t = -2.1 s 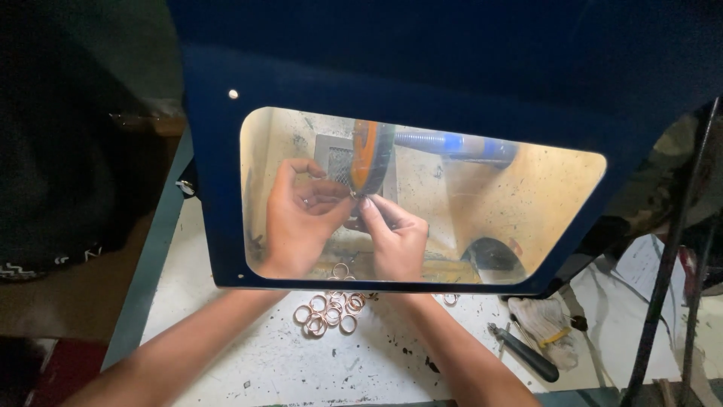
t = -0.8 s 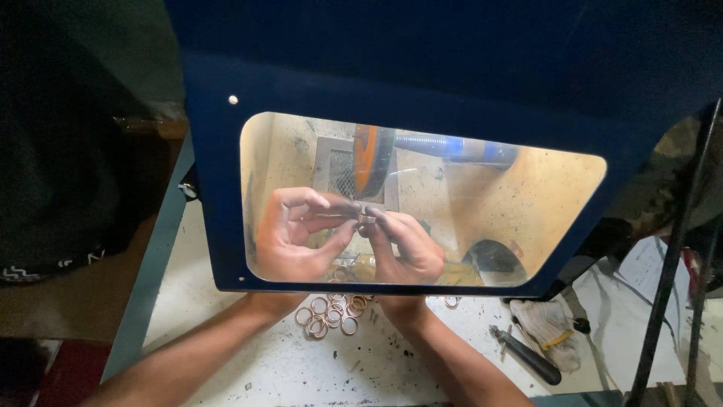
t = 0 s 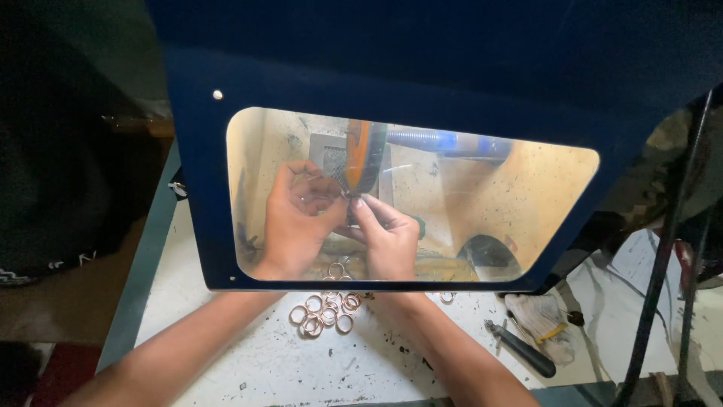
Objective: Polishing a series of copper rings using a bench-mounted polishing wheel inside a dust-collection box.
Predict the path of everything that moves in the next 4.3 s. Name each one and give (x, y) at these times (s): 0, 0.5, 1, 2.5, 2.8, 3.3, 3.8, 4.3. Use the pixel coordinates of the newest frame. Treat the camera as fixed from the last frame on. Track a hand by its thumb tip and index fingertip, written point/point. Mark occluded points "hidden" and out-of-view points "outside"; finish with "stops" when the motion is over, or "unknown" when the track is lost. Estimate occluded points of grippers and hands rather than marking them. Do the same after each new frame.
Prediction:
copper ring: (348, 196) (351, 197) (350, 196) (358, 210) (353, 199) (345, 193) (356, 208) (362, 211)
left hand: (344, 201)/(318, 174) (342, 202)/(318, 173) (343, 200)/(317, 174) (355, 212)/(326, 195) (349, 209)/(321, 176) (339, 201)/(312, 170) (351, 214)/(326, 185) (357, 218)/(329, 190)
right hand: (347, 198)/(349, 188) (352, 201)/(353, 190) (351, 200)/(352, 190) (360, 214)/(361, 206) (353, 207)/(353, 198) (348, 201)/(346, 193) (358, 209)/(359, 203) (360, 212)/(360, 202)

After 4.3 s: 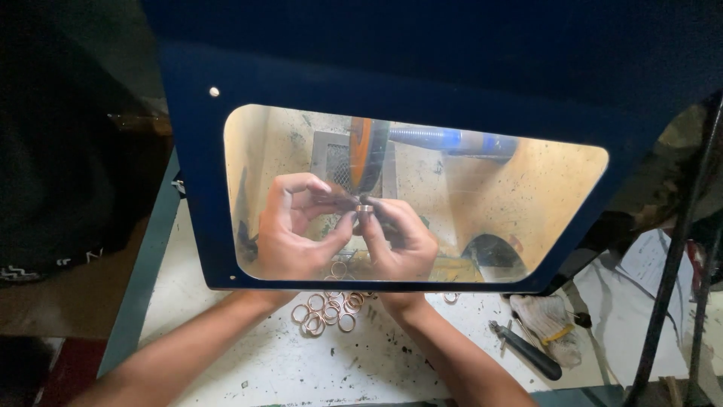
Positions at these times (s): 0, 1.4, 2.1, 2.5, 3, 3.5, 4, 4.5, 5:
copper ring: (364, 208) (358, 206) (354, 196) stops
left hand: (358, 215)/(330, 187) (352, 212)/(327, 183) (350, 204)/(319, 171) (344, 199)/(314, 169) (344, 200)/(316, 167) (346, 195)/(323, 167) (349, 197)/(329, 167) (351, 196)/(333, 170) (342, 198)/(321, 169)
right hand: (362, 209)/(361, 198) (359, 207)/(361, 202) (354, 203)/(356, 193) (349, 198)/(352, 189) (349, 204)/(355, 198) (345, 207)/(353, 198) (348, 203)/(352, 194) stops

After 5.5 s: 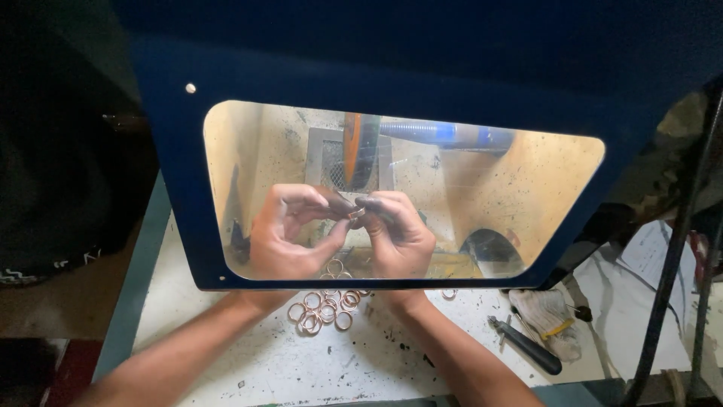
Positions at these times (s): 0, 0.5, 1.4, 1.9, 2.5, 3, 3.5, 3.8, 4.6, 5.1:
copper ring: (356, 213) (350, 195) (342, 188) (350, 204) (349, 196) stops
left hand: (356, 225)/(327, 203) (348, 207)/(321, 184) (337, 198)/(309, 175) (346, 204)/(313, 173) (345, 193)/(323, 173) (342, 194)/(329, 177) (346, 194)/(332, 175) stops
right hand: (358, 205)/(359, 199) (354, 202)/(346, 196) (342, 195)/(343, 186) (348, 208)/(354, 206) (342, 201)/(351, 194) (347, 199)/(350, 195) (345, 204)/(350, 195) stops

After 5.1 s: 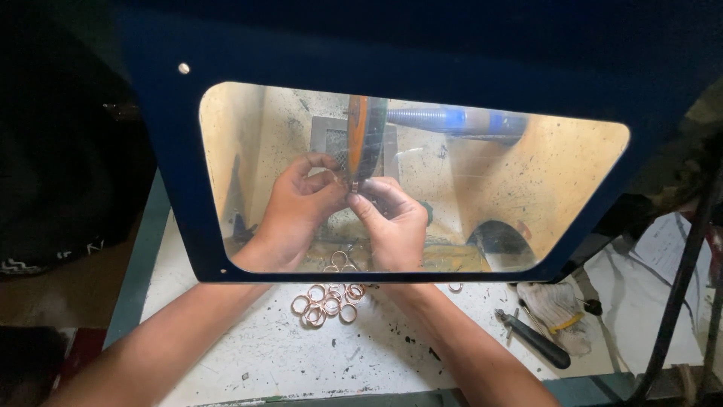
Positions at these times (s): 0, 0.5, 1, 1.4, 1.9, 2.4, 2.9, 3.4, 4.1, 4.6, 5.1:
copper ring: (354, 188) (352, 186) (358, 202) (357, 186) (357, 186) (352, 186) (354, 183) (353, 182) (362, 218) (375, 288) (396, 327)
left hand: (352, 187)/(341, 164) (349, 188)/(336, 165) (355, 212)/(334, 189) (349, 188)/(323, 158) (351, 185)/(334, 160) (351, 178)/(334, 159) (351, 181)/(337, 165) (350, 183)/(339, 165) (328, 209)/(327, 188) (312, 197)/(321, 184) (310, 201)/(319, 182)
right hand: (349, 195)/(355, 183) (352, 190)/(352, 183) (364, 202)/(362, 195) (358, 197)/(360, 189) (350, 193)/(354, 184) (339, 197)/(346, 184) (350, 190)/(351, 184) (348, 189)/(351, 181) (359, 214)/(356, 200) (372, 282)/(371, 268) (397, 324)/(410, 297)

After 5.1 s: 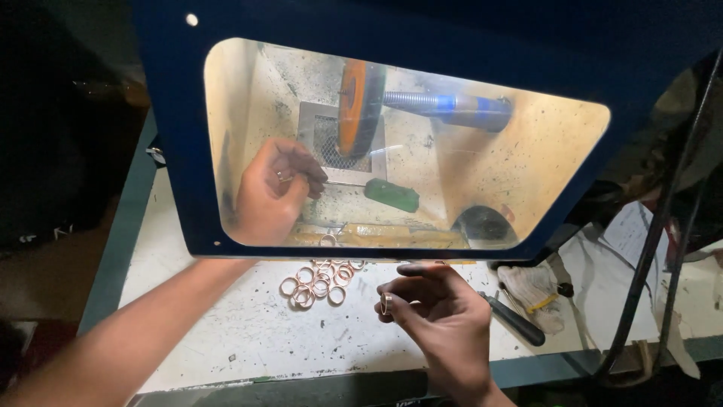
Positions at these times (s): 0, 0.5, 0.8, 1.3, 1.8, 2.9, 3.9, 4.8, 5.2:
copper ring: (385, 303) (399, 320) (426, 288) hidden hidden hidden hidden hidden hidden
left hand: (300, 180)/(310, 161) (304, 179)/(309, 162) (302, 180)/(308, 161) (306, 179)/(312, 162) (306, 180)/(317, 165) (339, 185)/(329, 159) (338, 165)/(312, 138) (346, 172)/(314, 147) (346, 171)/(312, 148)
right hand: (386, 300)/(398, 275) (401, 316)/(423, 307) (427, 291)/(439, 283) (454, 266)/(452, 252) (365, 263)/(358, 260) (345, 181)/(346, 167) (349, 163)/(343, 158) (354, 167)/(355, 156) (353, 164)/(350, 153)

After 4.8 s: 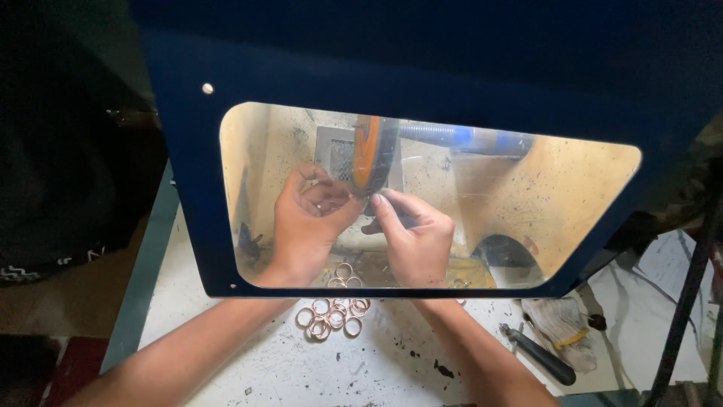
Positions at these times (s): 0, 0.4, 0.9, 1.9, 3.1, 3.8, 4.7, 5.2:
copper ring: (368, 199) (367, 201) (360, 199) (358, 199) (366, 219) (360, 224) (360, 196) (357, 191)
left hand: (363, 204)/(332, 180) (363, 203)/(330, 180) (356, 208)/(320, 186) (358, 196)/(341, 186) (369, 234)/(359, 214) (359, 226)/(362, 215) (356, 197)/(329, 182) (351, 195)/(324, 184)
right hand: (371, 200)/(372, 188) (370, 197)/(367, 186) (364, 206)/(363, 196) (353, 204)/(357, 197) (362, 219)/(362, 218) (363, 221)/(368, 216) (360, 201)/(358, 191) (356, 197)/(355, 186)

